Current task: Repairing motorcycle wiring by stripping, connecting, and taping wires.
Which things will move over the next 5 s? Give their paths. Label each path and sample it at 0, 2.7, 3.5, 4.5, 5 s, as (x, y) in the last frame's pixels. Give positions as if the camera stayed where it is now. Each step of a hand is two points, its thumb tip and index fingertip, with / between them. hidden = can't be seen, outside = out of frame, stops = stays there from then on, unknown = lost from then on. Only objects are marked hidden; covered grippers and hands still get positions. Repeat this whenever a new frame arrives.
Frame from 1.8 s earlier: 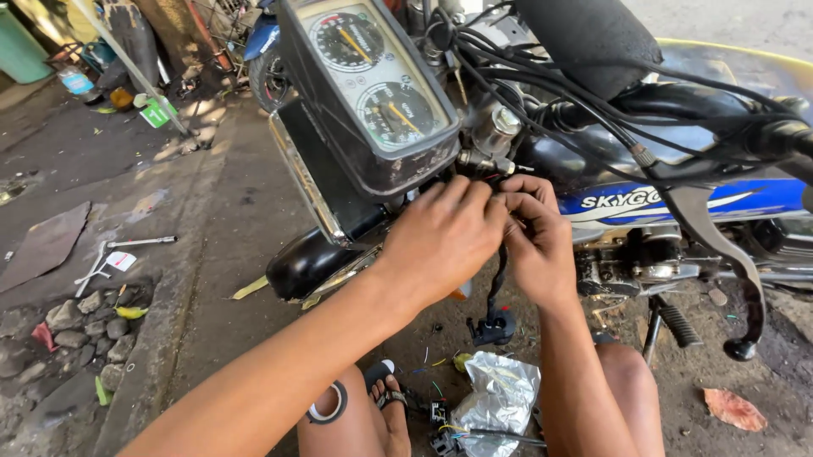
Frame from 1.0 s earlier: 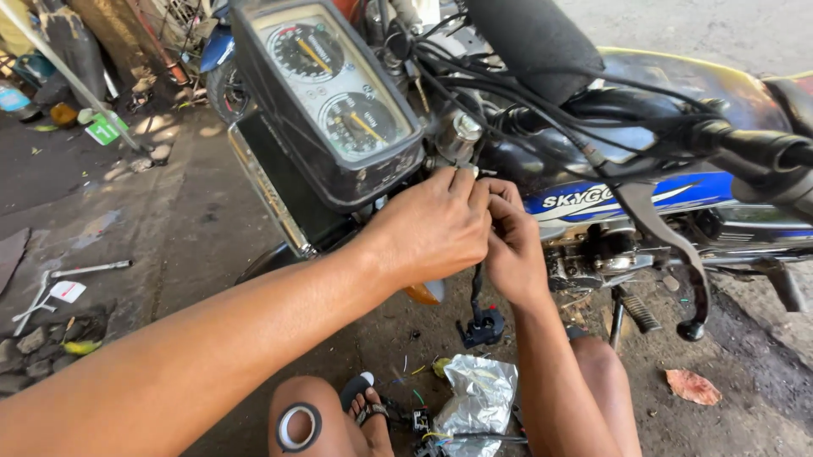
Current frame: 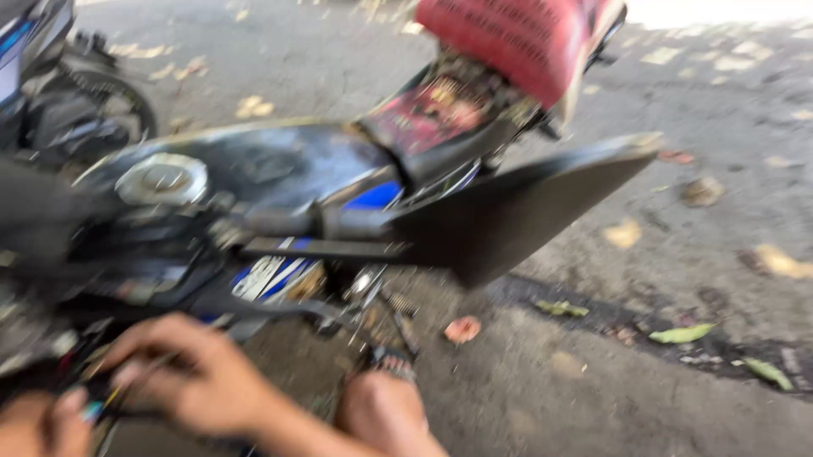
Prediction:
bundle of colored wires: (99, 396) (148, 351) stops
left hand: (77, 395)/(67, 425) outside outside outside outside

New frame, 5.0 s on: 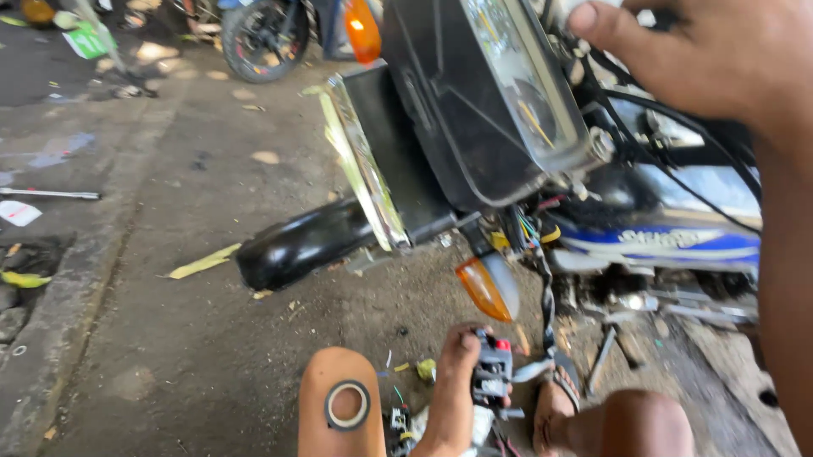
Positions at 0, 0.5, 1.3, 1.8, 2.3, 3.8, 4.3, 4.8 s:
black handlebar switch unit with red button: (492, 368) (496, 357) (493, 366) (468, 362) (483, 363) (503, 369) (482, 373) (492, 375)
left hand: (472, 337)/(486, 336) (520, 384)/(494, 328) (521, 396)/(504, 333) (498, 360)/(473, 348) (496, 342)/(465, 302) (518, 386)/(507, 320) (521, 378)/(502, 367) (520, 373)/(511, 368)

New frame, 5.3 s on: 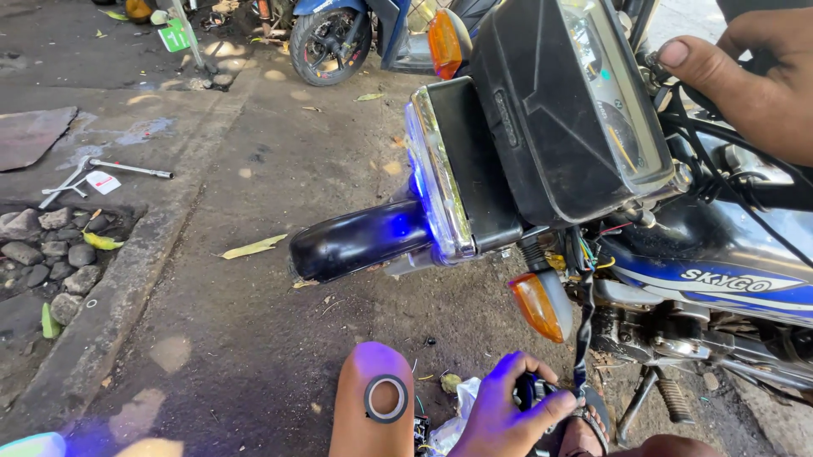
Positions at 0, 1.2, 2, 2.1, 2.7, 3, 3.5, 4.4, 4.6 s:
left hand: (566, 395)/(550, 386) (569, 406)/(554, 385) (570, 407)/(554, 386) (568, 405)/(553, 386) (570, 408)/(554, 385) stops

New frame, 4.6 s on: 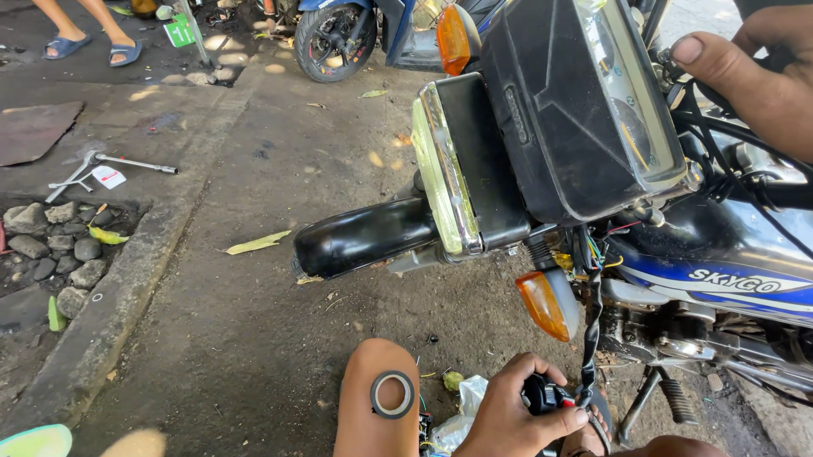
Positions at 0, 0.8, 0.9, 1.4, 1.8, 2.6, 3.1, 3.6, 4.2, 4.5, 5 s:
black handlebar switch unit with red button: (545, 396) (571, 422) (575, 430) (556, 396) (560, 399) (551, 426) (534, 392) (522, 366) (513, 356) (509, 352) (501, 344)
roll of black electrical tape: (391, 394) (391, 394) (391, 394) (391, 394) (391, 394) (391, 394) (391, 394) (412, 387) (486, 368) (500, 360) (508, 378)
left hand: (579, 413)/(560, 387) (591, 455)/(605, 398) outside/(610, 416) (588, 434)/(571, 368) (587, 434)/(581, 362) outside/(569, 387) (552, 414)/(539, 348) (523, 386)/(526, 365) (492, 440)/(488, 428) (510, 388)/(505, 357) (507, 388)/(506, 384)

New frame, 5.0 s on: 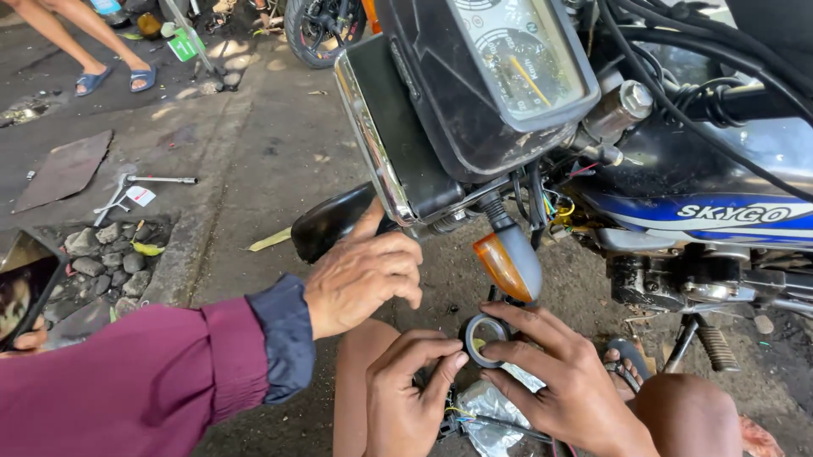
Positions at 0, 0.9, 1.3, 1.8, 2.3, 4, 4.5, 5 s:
roll of black electrical tape: (485, 340) (483, 344) (481, 347) (486, 342) (496, 347) hidden (388, 392) hidden
left hand: (460, 352)/(461, 348) (450, 364)/(449, 343) (437, 363)/(431, 366) (438, 371)/(425, 327) (425, 379)/(441, 380) unknown
right hand: (483, 371)/(486, 354) (475, 378)/(472, 359) (470, 385)/(470, 366) (468, 380)/(476, 363) (476, 377)/(499, 369) unknown

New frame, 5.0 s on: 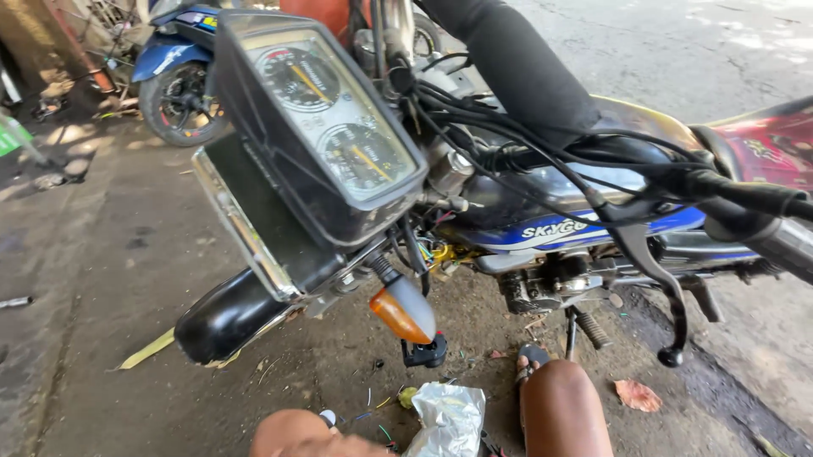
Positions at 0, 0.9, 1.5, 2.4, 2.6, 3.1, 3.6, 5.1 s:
bundle of colored wires: (429, 254) (429, 254) (426, 257) (440, 254) (440, 256) (448, 259) (437, 256) (433, 255)
left hand: (430, 424)/(427, 393) (487, 394)/(443, 324) (459, 317)/(468, 290) (423, 255)/(418, 262) (421, 264)/(419, 269) (422, 252)/(431, 251) (429, 248)/(450, 227) (427, 229)/(427, 261)
right hand: (335, 453)/(324, 439) (493, 333)/(487, 333) (454, 258)/(452, 257) (452, 265)/(443, 257) (444, 270)/(441, 260) (443, 258)/(443, 261) (453, 243)/(450, 251) (445, 247)/(444, 245)

